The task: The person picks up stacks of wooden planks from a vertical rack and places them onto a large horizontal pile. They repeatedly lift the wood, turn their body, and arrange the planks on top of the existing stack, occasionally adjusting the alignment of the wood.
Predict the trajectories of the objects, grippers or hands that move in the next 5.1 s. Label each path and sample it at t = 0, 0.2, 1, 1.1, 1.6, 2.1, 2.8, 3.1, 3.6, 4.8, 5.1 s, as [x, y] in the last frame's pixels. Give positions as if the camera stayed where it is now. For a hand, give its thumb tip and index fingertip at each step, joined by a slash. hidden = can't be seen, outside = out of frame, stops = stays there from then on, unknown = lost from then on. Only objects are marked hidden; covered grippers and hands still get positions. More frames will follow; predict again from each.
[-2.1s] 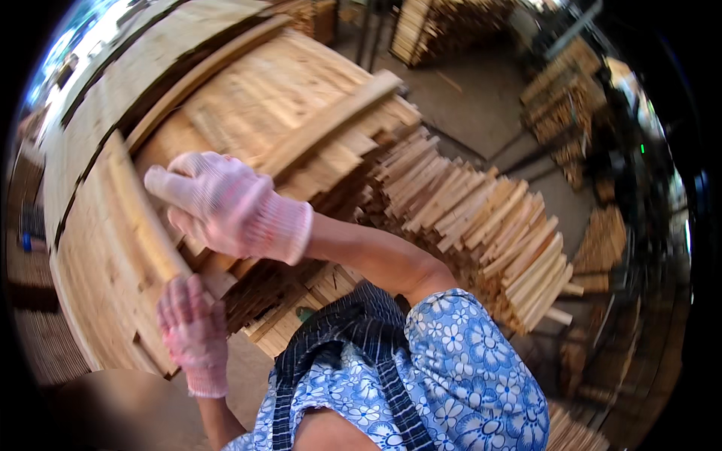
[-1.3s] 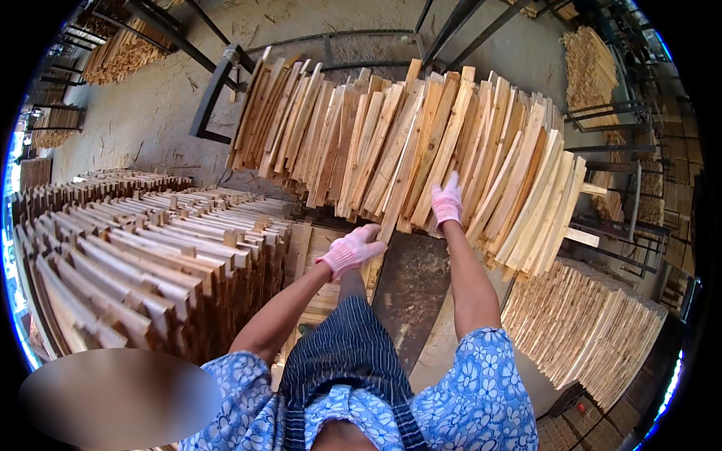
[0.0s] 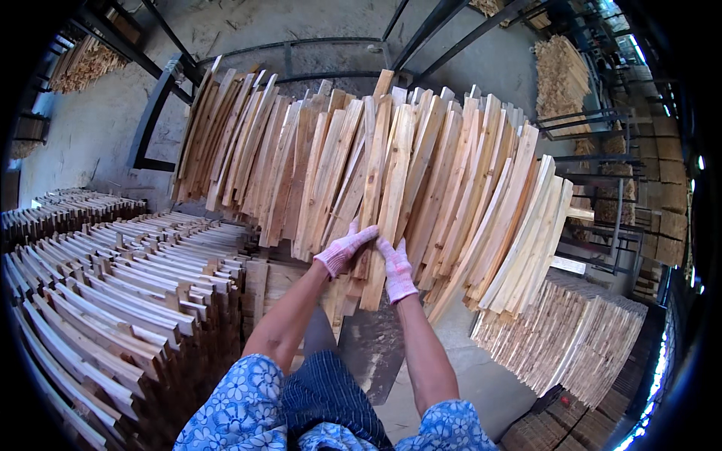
bundle of wooden planks: [381, 197] [377, 197] [363, 227] [368, 246] [389, 278] [384, 319] hidden hidden hidden hidden hidden
left hand: [376, 229]/[359, 223] [377, 229]/[352, 223] [361, 267]/[332, 249] [363, 290]/[333, 262] [394, 326]/[356, 292] [398, 316]/[381, 303] unknown
right hand: [378, 237]/[399, 233] [375, 241]/[405, 237] [368, 277]/[362, 271] [373, 299]/[363, 291] [401, 300]/[415, 274] [393, 314]/[379, 303] unknown

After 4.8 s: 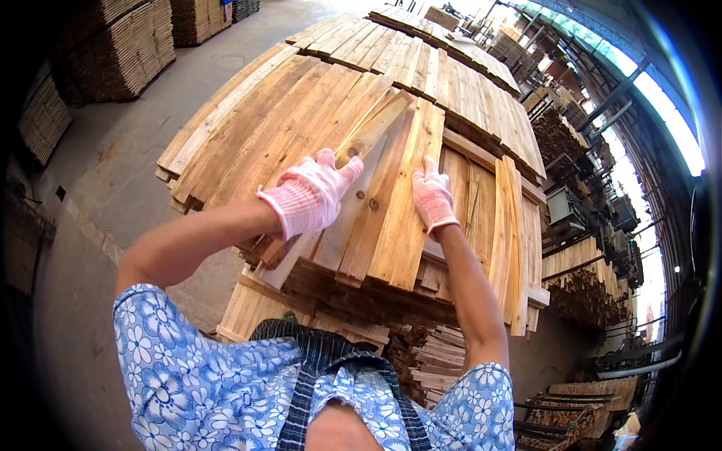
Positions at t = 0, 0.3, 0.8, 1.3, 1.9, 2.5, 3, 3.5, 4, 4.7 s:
bundle of wooden planks: [333, 175] [304, 161] [270, 144] [291, 138] [319, 153] [310, 153] [294, 145] [233, 274] [300, 241] [289, 233]
few yellowish wooden planks: [508, 242] [508, 242] [508, 242] [507, 251] [510, 244] [499, 249] [486, 236] [451, 210] [450, 197] [452, 199]
left hand: [334, 204]/[348, 157] [302, 168]/[302, 126] [267, 162]/[265, 127] [301, 133]/[311, 104] [324, 157]/[324, 127] [329, 158]/[332, 120] [323, 127]/[313, 102] [199, 243]/[214, 240] [289, 252]/[281, 214] [286, 244]/[269, 208]
right hand: [414, 172]/[427, 160] [398, 143]/[405, 129] [355, 123]/[370, 104] [509, 244]/[522, 218] [430, 176]/[441, 169] [510, 228]/[514, 218] [477, 218]/[490, 196] [450, 184]/[453, 163] [452, 176]/[458, 161] [456, 180]/[460, 166]

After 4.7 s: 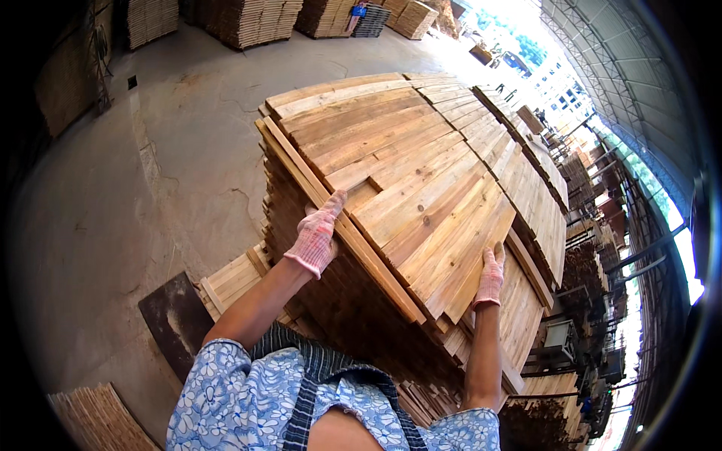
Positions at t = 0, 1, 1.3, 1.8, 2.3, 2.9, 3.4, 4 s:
bundle of wooden planks: [338, 220] [319, 199] [313, 200] [309, 222] [316, 237] [367, 202] [499, 300] [487, 267]
left hand: [331, 228]/[334, 191] [301, 188]/[316, 171] [290, 210]/[314, 182] [314, 228]/[286, 216] [308, 254]/[308, 219] [374, 197]/[376, 185] [450, 344]/[476, 301] [438, 350]/[465, 324]
right hand: [488, 250]/[496, 242] [492, 247]/[499, 241] [492, 251]/[499, 244] [492, 252]/[497, 247] [487, 251]/[495, 243] [414, 274]/[419, 227] [485, 305]/[513, 291] [478, 269]/[495, 269]

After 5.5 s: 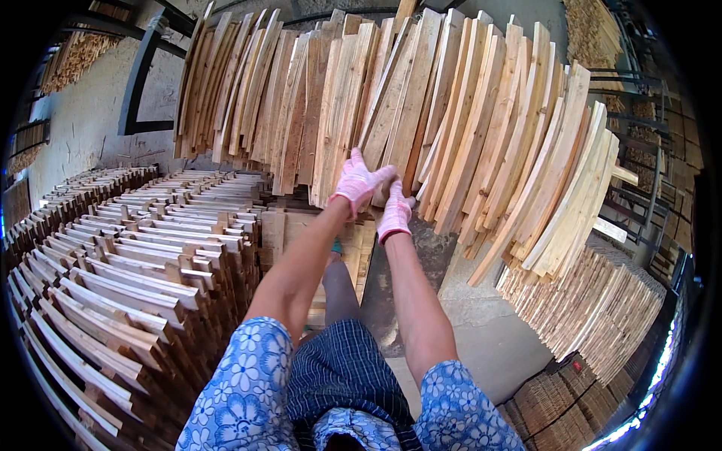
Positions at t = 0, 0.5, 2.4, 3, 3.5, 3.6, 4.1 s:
bundle of wooden planks: [397, 113] [391, 106] [346, 251] [296, 268] hidden hidden hidden
left hand: [394, 175]/[353, 150] [375, 170]/[359, 153] [355, 285]/[313, 241] [326, 381]/[240, 286] unknown
right hand: [398, 174]/[404, 189] [388, 175]/[398, 183] [364, 257]/[370, 240] [319, 355]/[389, 235] unknown

